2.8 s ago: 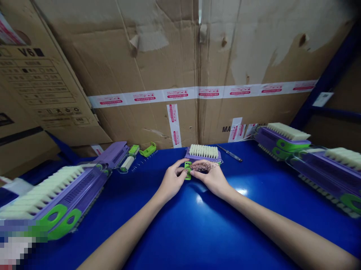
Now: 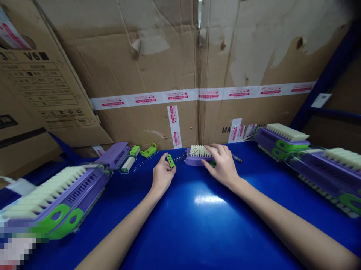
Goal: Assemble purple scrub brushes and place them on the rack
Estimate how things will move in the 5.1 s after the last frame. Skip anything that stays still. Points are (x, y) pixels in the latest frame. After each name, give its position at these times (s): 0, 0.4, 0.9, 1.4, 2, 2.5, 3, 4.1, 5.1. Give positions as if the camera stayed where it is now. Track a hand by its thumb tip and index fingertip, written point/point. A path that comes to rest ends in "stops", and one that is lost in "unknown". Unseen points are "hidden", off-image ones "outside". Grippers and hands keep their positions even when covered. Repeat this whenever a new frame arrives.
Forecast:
purple scrub brush: (202, 156) (205, 156) (208, 157) (200, 161) (200, 162) (201, 161) (202, 161) (201, 163) (201, 158)
small green plastic plate: (170, 161) (161, 160) (162, 159) (173, 162) (181, 165) (183, 165) (183, 165) (183, 166) (183, 159)
left hand: (176, 167)/(170, 153) (164, 165)/(160, 152) (164, 163)/(161, 154) (174, 167)/(170, 154) (181, 170)/(182, 159) (183, 172)/(186, 163) (183, 172)/(187, 166) (186, 176)/(186, 174) (187, 172)/(186, 159)
right hand: (204, 160)/(204, 148) (208, 163)/(209, 148) (211, 163)/(211, 148) (205, 168)/(204, 152) (204, 168)/(204, 153) (206, 167)/(205, 153) (207, 166)/(207, 152) (207, 168)/(207, 152) (205, 164)/(208, 151)

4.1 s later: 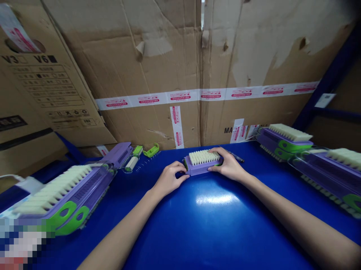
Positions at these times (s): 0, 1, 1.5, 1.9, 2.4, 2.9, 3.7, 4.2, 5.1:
small green plastic plate: (186, 166) (185, 158) hidden hidden hidden hidden hidden hidden hidden
green plastic end cap: (151, 151) (151, 151) (151, 151) (151, 151) (151, 151) (151, 151) (152, 151) (152, 151) (164, 152)
metal coil spring: (144, 164) (144, 164) (144, 164) (144, 164) (144, 164) hidden hidden hidden (136, 172)
left hand: (189, 175)/(188, 174) (189, 171)/(188, 159) (189, 171)/(187, 160) (191, 173)/(189, 162) (192, 173)/(191, 165) (159, 157)/(156, 153) (152, 159)/(149, 155) (151, 160)/(150, 155) (159, 160)/(160, 149)

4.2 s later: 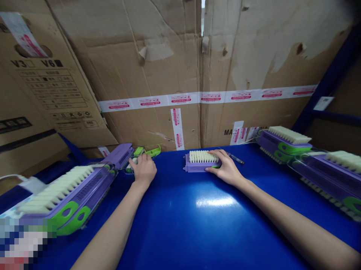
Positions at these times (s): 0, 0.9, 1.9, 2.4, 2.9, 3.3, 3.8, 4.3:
green plastic end cap: (153, 152) (165, 153) (154, 152) stops
metal coil spring: hidden (137, 173) hidden hidden hidden (145, 160) stops
white and green sponge head: (130, 167) (130, 167) (130, 167) (130, 167) hidden hidden hidden (166, 158)
left hand: (151, 161)/(151, 156) (160, 161)/(160, 151) (157, 162)/(152, 159) (158, 161)/(155, 152) (149, 156)/(146, 154) (138, 158)/(136, 156) (135, 163)/(132, 159) (162, 155)/(162, 156)

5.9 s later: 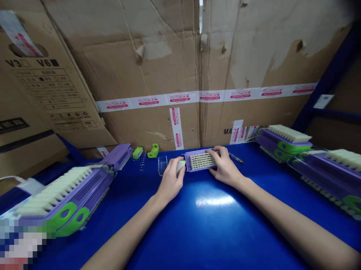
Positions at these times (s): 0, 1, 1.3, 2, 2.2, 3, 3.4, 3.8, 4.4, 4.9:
left hand: (183, 166)/(184, 159) (181, 163)/(176, 158) (182, 163)/(175, 157) (182, 165)/(177, 159) (182, 166)/(177, 160) (179, 164)/(176, 165) (185, 167)/(177, 155) (184, 165)/(179, 156) (185, 169)/(183, 159) (180, 160)/(185, 161)
right hand: (212, 166)/(206, 150) (209, 168)/(204, 155) (209, 168)/(203, 155) (209, 169)/(204, 156) (209, 170)/(204, 156) (207, 171)/(203, 158) (207, 169)/(203, 156) (204, 170)/(202, 153) (206, 163)/(208, 147) (207, 162)/(209, 155)

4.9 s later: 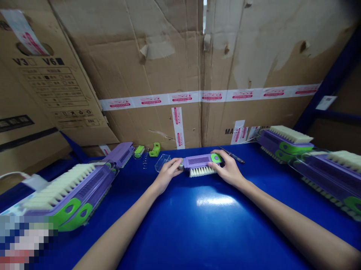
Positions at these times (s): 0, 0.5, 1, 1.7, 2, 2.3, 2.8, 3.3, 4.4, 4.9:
purple scrub brush: (201, 164) (201, 163) (202, 162) (204, 158) (205, 157) (205, 158) (205, 157) (203, 162) (202, 164) (199, 163)
white and green sponge head: (181, 165) (182, 166) (184, 160) (186, 157) (187, 154) (187, 154) (187, 153) (183, 156) (181, 162) (178, 159)
clear plastic cover: (162, 162) (162, 162) (162, 162) (167, 160) (169, 160) (179, 164) (180, 155) (176, 155) (178, 162) (177, 160)
left hand: (182, 159)/(186, 160) (182, 160)/(186, 158) (183, 159)/(185, 156) (175, 161)/(173, 162) (172, 166)/(168, 165) (179, 171)/(177, 158) (178, 165)/(181, 158) (176, 165)/(179, 161) (179, 169)/(176, 149) (183, 171)/(174, 148)
right hand: (208, 161)/(210, 154) (209, 160)/(211, 155) (209, 158)/(212, 153) (211, 155)/(214, 151) (213, 153)/(215, 150) (213, 152)/(216, 150) (213, 151)/(215, 150) (213, 151)/(211, 156) (213, 154)/(211, 152) (210, 160)/(209, 154)

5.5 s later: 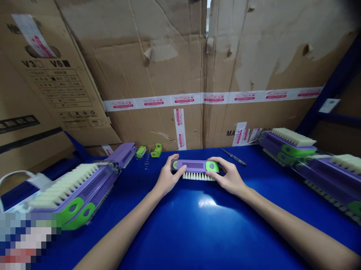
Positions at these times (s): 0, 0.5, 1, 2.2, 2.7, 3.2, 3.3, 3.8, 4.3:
purple scrub brush: (196, 169) (196, 168) (200, 164) (178, 164) (169, 164) stops
purple plastic brush housing: (122, 154) (122, 154) (122, 154) (122, 154) (122, 154) (122, 152) (123, 152) (125, 144) (185, 157)
left hand: (185, 166)/(179, 155) (184, 164)/(174, 152) (184, 170)/(179, 153) (181, 174)/(177, 152) (161, 152)/(155, 148) (134, 149)/(123, 144) (134, 151)/(121, 145) (134, 146)/(119, 138) (194, 162)/(184, 147)
right hand: (207, 172)/(207, 161) (207, 168)/(208, 160) (216, 154)/(213, 155) (203, 172)/(199, 168) (204, 172)/(199, 168) (204, 172)/(199, 169) (204, 172)/(199, 169) (203, 172)/(199, 169) (212, 159)/(209, 153)

